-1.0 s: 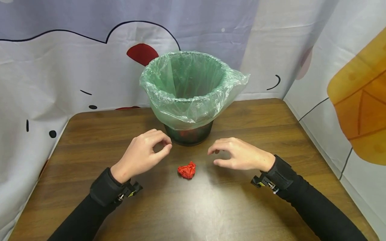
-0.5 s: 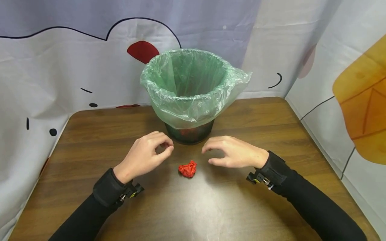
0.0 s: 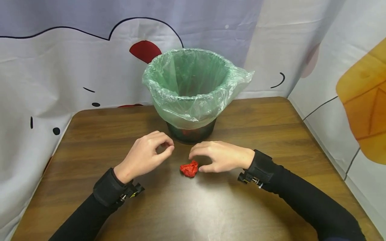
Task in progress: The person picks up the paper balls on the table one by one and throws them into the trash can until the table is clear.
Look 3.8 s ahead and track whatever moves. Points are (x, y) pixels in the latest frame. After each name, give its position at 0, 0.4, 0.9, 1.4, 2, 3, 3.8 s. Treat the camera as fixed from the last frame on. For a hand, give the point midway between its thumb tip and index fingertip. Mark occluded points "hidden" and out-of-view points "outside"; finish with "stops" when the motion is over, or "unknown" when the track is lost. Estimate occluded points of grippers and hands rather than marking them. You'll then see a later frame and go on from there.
red crumpled paper ball: (189, 169) (189, 169) (189, 170) (193, 174) (197, 171) (201, 147) (202, 120)
right hand: (193, 163) (187, 169) (189, 178) (191, 175) (194, 172) (198, 150) (195, 125)

